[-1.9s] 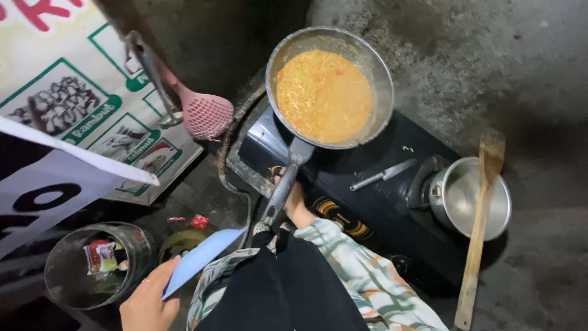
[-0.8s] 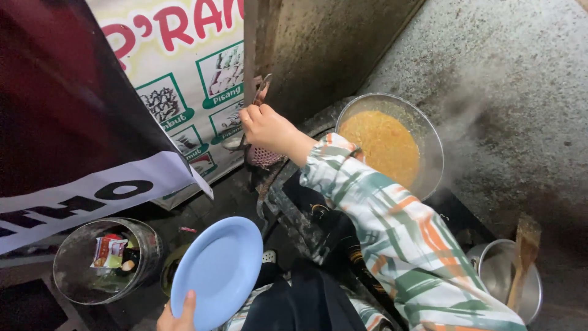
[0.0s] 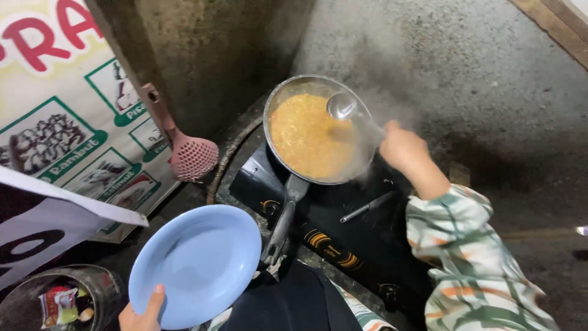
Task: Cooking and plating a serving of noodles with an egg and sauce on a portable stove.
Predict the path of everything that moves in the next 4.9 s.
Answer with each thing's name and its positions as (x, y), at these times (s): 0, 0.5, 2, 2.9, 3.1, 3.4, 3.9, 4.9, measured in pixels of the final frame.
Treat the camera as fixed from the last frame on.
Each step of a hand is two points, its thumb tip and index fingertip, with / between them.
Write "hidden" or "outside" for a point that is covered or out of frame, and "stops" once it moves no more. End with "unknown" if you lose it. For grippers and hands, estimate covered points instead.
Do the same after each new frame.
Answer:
light blue plate: (196, 267) (190, 270) (191, 263) (261, 257) (263, 259) (263, 261) (263, 258) (265, 250)
metal ladle: (365, 123) (359, 114) (348, 153) (358, 150) (367, 126) (348, 143) (360, 122) (352, 143)
left hand: (162, 284)/(157, 306) (161, 288)/(151, 317) (153, 280)/(154, 277) (221, 252)/(236, 246) stops
right hand: (385, 137)/(390, 136) (365, 128)/(366, 126) (375, 173)/(358, 155) (389, 156)/(371, 150) (392, 147)/(381, 137) (354, 155)/(353, 153) (372, 141)/(370, 138) (368, 151)/(358, 145)

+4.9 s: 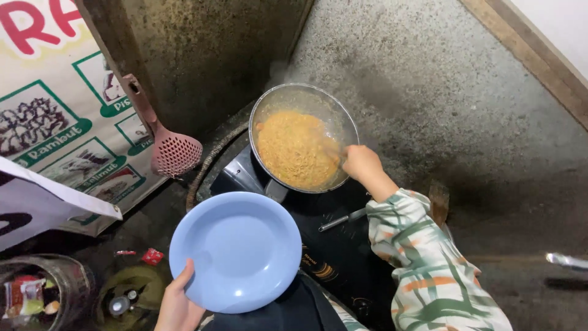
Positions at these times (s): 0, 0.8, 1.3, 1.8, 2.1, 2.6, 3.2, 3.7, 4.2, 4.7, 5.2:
light blue plate: (235, 252) (234, 247) (232, 250) (233, 249) (234, 249) (224, 245) (212, 207) (229, 181) (235, 177) (264, 154) (309, 140)
metal ladle: (336, 154) (318, 160) (328, 146) (341, 150) (319, 176) (322, 167) (358, 149) (389, 131) (396, 133) (431, 106) (371, 132)
left hand: (190, 254)/(204, 245) (188, 256)/(198, 246) (187, 258)/(199, 247) (188, 258)/(200, 246) (189, 259)/(202, 247) (180, 259)/(194, 247) (152, 229)/(171, 214) (175, 197)/(191, 183) (184, 191)/(201, 178) (227, 159)/(240, 154) (268, 132)/(288, 136)
right hand: (351, 163)/(342, 157) (333, 166)/(328, 166) (357, 162)/(349, 163) (361, 163)/(358, 164) (332, 180)/(330, 178) (343, 172)/(338, 170) (386, 151)/(379, 151) (425, 132)/(416, 132) (433, 134)/(424, 134) (479, 110)/(463, 107) (403, 132)/(399, 121)

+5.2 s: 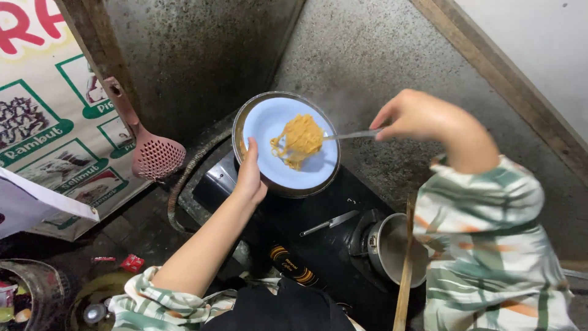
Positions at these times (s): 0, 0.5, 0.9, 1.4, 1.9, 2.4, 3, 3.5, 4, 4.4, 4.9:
light blue plate: (289, 143) (289, 147) (289, 150) (284, 149) (216, 152) (183, 176) (197, 174) (215, 167) (234, 163) (259, 157) (284, 146)
metal ladle: (347, 136) (341, 133) (346, 155) (352, 145) (335, 150) (299, 163) (320, 157) (360, 137) (371, 129) (389, 112) (330, 145)
left hand: (248, 134)/(269, 139) (245, 140)/(269, 147) (242, 142)/(268, 149) (236, 143)/(262, 149) (162, 162)/(187, 155) (120, 196)/(148, 184) (136, 190)/(163, 182) (158, 176)/(184, 171) (184, 172)/(205, 162) (217, 158)/(236, 153) (240, 137)/(262, 145)
right hand: (376, 137)/(373, 127) (381, 142)/(366, 139) (381, 164)/(364, 156) (384, 177)/(378, 164) (353, 164)/(350, 157) (311, 170)/(309, 166) (341, 160)/(338, 159) (391, 140)/(387, 139) (403, 132)/(397, 133) (426, 115)/(417, 117) (355, 150)/(356, 143)

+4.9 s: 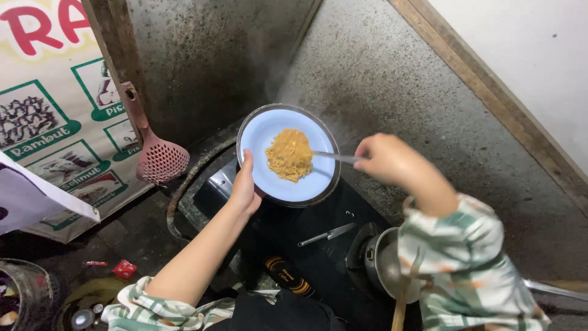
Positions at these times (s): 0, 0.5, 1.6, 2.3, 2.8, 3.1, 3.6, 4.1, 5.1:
light blue plate: (288, 155) (279, 162) (179, 195) (169, 209) (201, 185) (211, 176) (230, 169) (267, 152) (268, 156)
metal ladle: (333, 156) (327, 165) (325, 149) (289, 165) (323, 158) (340, 155) (355, 154) (337, 148) (324, 161)
left hand: (245, 145)/(266, 153) (232, 153)/(256, 160) (116, 219)/(141, 202) (103, 236)/(130, 215) (139, 192)/(164, 188) (154, 174)/(176, 177) (178, 164)/(198, 169) (225, 142)/(244, 150) (220, 150)/(243, 157)
right hand: (356, 162)/(357, 155) (359, 195)/(356, 187) (335, 170)/(335, 165) (307, 170)/(303, 169) (342, 162)/(339, 160) (365, 162)/(362, 160) (384, 161)/(381, 159) (369, 151)/(362, 146) (352, 193)/(349, 185)

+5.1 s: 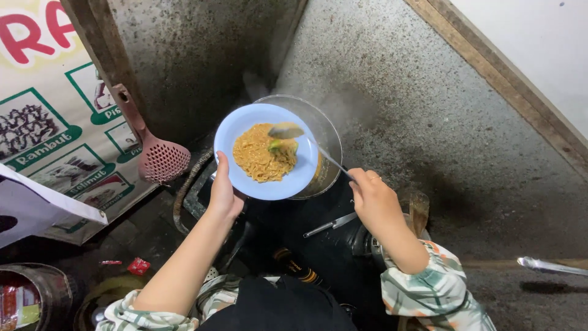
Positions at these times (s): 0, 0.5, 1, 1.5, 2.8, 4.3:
light blue plate: (266, 152) (257, 154) (195, 182) (166, 220) (174, 217) (227, 170)
metal ladle: (323, 154) (326, 155) (327, 142) (312, 148) (326, 148) (353, 148)
left hand: (217, 149)/(242, 154) (206, 154)/(229, 153) (141, 202)/(160, 182) (106, 249)/(124, 222) (108, 240)/(136, 219) (166, 168)/(195, 165)
right hand: (353, 184)/(349, 176) (353, 189)/(347, 181) (344, 165)/(339, 156) (318, 162)/(322, 162) (335, 166)/(334, 166) (381, 157)/(378, 150)

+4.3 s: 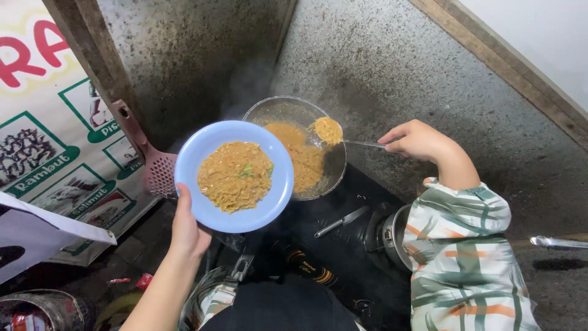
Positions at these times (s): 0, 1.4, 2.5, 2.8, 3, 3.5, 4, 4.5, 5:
light blue plate: (234, 177) (176, 213) (212, 192) (218, 185) (225, 179) (248, 169) (283, 154) (280, 160) (274, 156)
metal ladle: (358, 143) (298, 174) (351, 152) (365, 137) (369, 131) (382, 124) (340, 146) stops
left hand: (173, 179)/(201, 174) (110, 240)/(138, 215) (147, 196)/(178, 189) (158, 191)/(184, 179) (167, 184)/(191, 174) (200, 169)/(221, 162) (236, 143)/(257, 149) (230, 149)/(254, 155) (222, 150)/(248, 154)
right hand: (388, 149)/(384, 142) (317, 180)/(315, 177) (380, 154)/(379, 150) (400, 140)/(397, 143) (408, 134)/(404, 137) (425, 128)/(421, 129) (374, 148)/(373, 141) (373, 163)/(372, 159) (381, 166)/(378, 159)

